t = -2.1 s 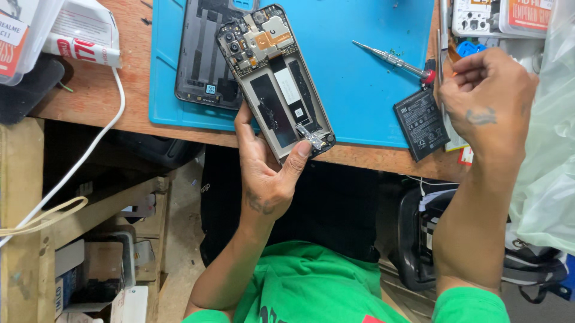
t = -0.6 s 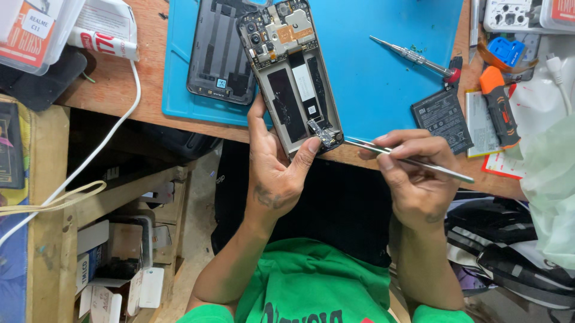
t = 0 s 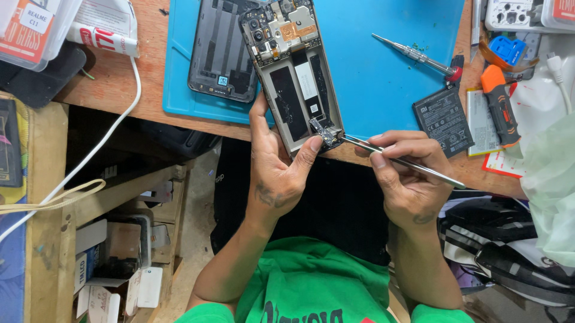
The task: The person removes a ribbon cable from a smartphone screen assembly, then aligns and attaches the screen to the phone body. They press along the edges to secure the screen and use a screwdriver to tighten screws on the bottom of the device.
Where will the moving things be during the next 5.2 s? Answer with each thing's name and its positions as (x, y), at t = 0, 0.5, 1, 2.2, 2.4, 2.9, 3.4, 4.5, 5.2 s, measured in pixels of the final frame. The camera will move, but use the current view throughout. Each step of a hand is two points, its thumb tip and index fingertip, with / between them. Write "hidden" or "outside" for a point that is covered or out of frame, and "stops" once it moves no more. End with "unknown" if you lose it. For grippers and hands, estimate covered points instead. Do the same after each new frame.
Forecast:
metal tweezers: (403, 161) (399, 164) (399, 165) (402, 165) (415, 162) (386, 90) (382, 85) stops
small charging port circuit board: (323, 132) (323, 132) (324, 133) (325, 133) (325, 133) (325, 135) (323, 133) (338, 151) (333, 149)
left hand: (319, 137)/(273, 82) (319, 136)/(271, 81) (319, 137)/(273, 83) (321, 138)/(275, 85) (322, 139)/(275, 84) (321, 140)/(272, 82) (322, 141)/(275, 84) (320, 149)/(274, 83) (319, 147)/(276, 84)
right hand: (377, 153)/(390, 148) (374, 160)/(386, 154) (373, 159)/(386, 154) (376, 158)/(391, 155) (391, 153)/(410, 147) (387, 102)/(399, 86) (333, 148)/(339, 136) (356, 144)/(356, 144) (352, 148)/(348, 142)

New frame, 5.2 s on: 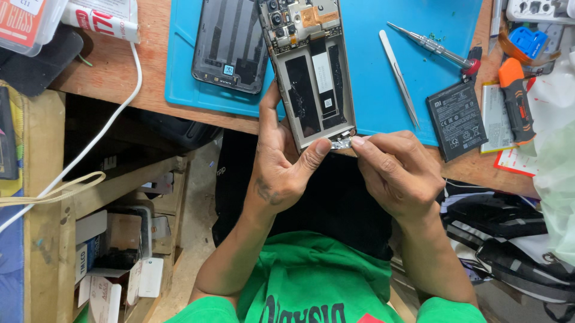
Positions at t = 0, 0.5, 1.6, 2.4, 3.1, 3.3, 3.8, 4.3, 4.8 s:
opened smartphone chassis: (307, 71) (309, 70) (309, 72) (308, 75) (315, 74) (316, 75) (319, 77) stops
left hand: (328, 142)/(283, 73) (332, 144)/(284, 72) (326, 148)/(278, 75) (328, 145)/(281, 81) (326, 152)/(283, 85) (327, 154)/(285, 85) (331, 150)/(288, 84) stops
right hand: (361, 143)/(358, 137) (349, 152)/(361, 134) (352, 145)/(361, 134) (353, 145)/(365, 115) (361, 143)/(367, 119) stops

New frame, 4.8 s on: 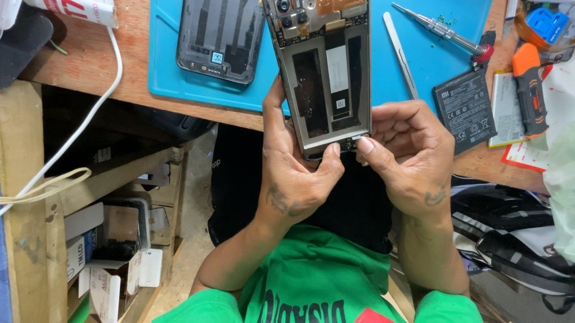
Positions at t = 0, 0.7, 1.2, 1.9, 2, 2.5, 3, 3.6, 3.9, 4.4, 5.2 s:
left hand: (335, 147)/(287, 72) (339, 148)/(289, 76) (340, 146)/(287, 74) (341, 146)/(288, 74) (345, 147)/(288, 75) (351, 142)/(288, 73) stops

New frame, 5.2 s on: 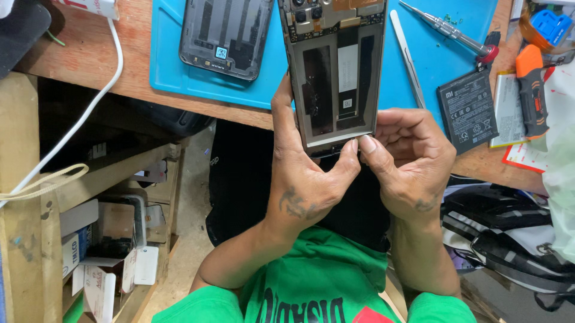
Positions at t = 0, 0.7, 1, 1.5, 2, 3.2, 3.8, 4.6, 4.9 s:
opened smartphone chassis: (333, 64) (336, 65) (340, 63) (340, 58) (332, 58) (339, 64) (346, 68) (332, 61) (338, 61)
small charging port circuit board: hidden hidden hidden (351, 142) (355, 141) (363, 145) stops
left hand: (358, 143)/(299, 71) (358, 142)/(298, 75) (355, 145)/(300, 70) (339, 158)/(298, 59) (344, 143)/(299, 55) (354, 153)/(301, 74) (360, 153)/(304, 84) (350, 151)/(300, 67) (352, 153)/(299, 66)
right hand: (364, 140)/(380, 121) (365, 141)/(381, 116) (366, 141)/(383, 118) (370, 136)/(383, 114) (372, 135)/(382, 111) (374, 140)/(394, 117) (377, 140)/(397, 117) (392, 143)/(391, 118) (384, 140)/(392, 118)

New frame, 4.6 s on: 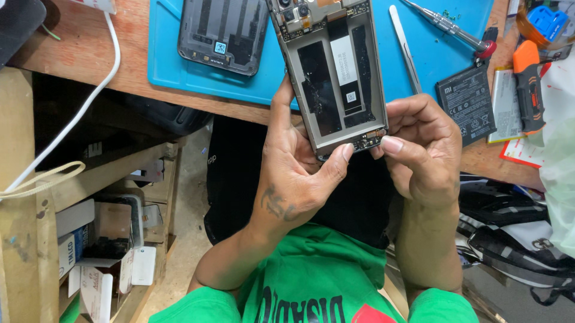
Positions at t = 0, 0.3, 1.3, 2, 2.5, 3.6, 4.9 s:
opened smartphone chassis: (329, 59) (334, 59) (329, 54) (315, 50) (285, 37) (286, 35) (248, 38)
small charging port circuit board: (366, 142) (365, 142) (359, 136) (353, 134) (337, 124) (333, 119) (312, 120)
red-capped precision screwdriver: (448, 26) (448, 26) (448, 26) (448, 26) (448, 26) (419, 32) (401, 54)
black Mi phone battery: (467, 106) (467, 106) (467, 106) (467, 106) (467, 106) (467, 106) (374, 96)
left hand: (348, 149)/(297, 66) (350, 150)/(296, 64) (341, 137)/(297, 62) (332, 135)/(280, 56) (316, 126)/(264, 49) (316, 118)/(264, 46) (295, 129)/(232, 59)
right hand: (390, 140)/(388, 116) (382, 137)/(389, 116) (374, 136)/(384, 109) (367, 142)/(387, 110) (543, 85)/(557, 79) (420, 65)/(435, 52) (379, 87)/(392, 54)

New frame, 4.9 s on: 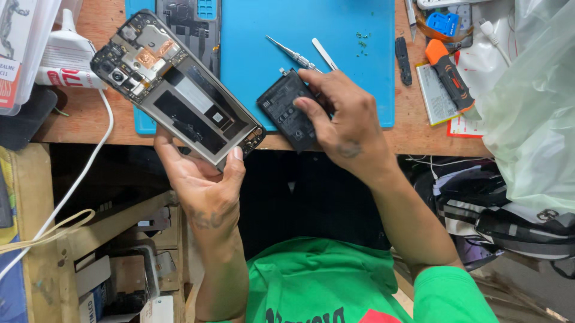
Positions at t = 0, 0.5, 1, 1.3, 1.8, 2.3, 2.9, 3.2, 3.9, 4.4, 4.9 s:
opened smartphone chassis: (180, 92) (211, 83) (229, 86) (232, 86) (246, 89) (258, 88) (264, 91) (259, 92) (268, 101) (270, 101) (264, 100)
small charging port circuit board: (252, 141) (276, 139) (281, 143) (281, 143) (289, 147) (295, 146) hidden hidden hidden hidden hidden
black plastic speaker cover: (403, 61) (403, 61) (391, 54) (383, 80) (294, 159) (298, 155) (292, 154) (295, 153) (304, 162) (306, 160) (298, 163)
left hand: (238, 151)/(173, 109) (258, 146)/(198, 100) (259, 150)/(217, 99) (249, 140)/(220, 99) (255, 151)/(231, 105) (267, 159)/(240, 107) (283, 169)/(242, 113) (280, 168)/(237, 111) (284, 175)/(242, 114) (287, 174)/(247, 117) (297, 164)/(243, 112)
right hand: (300, 102)/(302, 75) (400, 78)/(417, 65) (395, 74)/(407, 63) (395, 92)/(407, 83) (313, 155)/(315, 142) (311, 150)/(318, 134) (301, 153)/(309, 138) (320, 144)/(330, 132) (337, 151)/(336, 140) (332, 151)/(335, 141) (323, 153)/(326, 143)

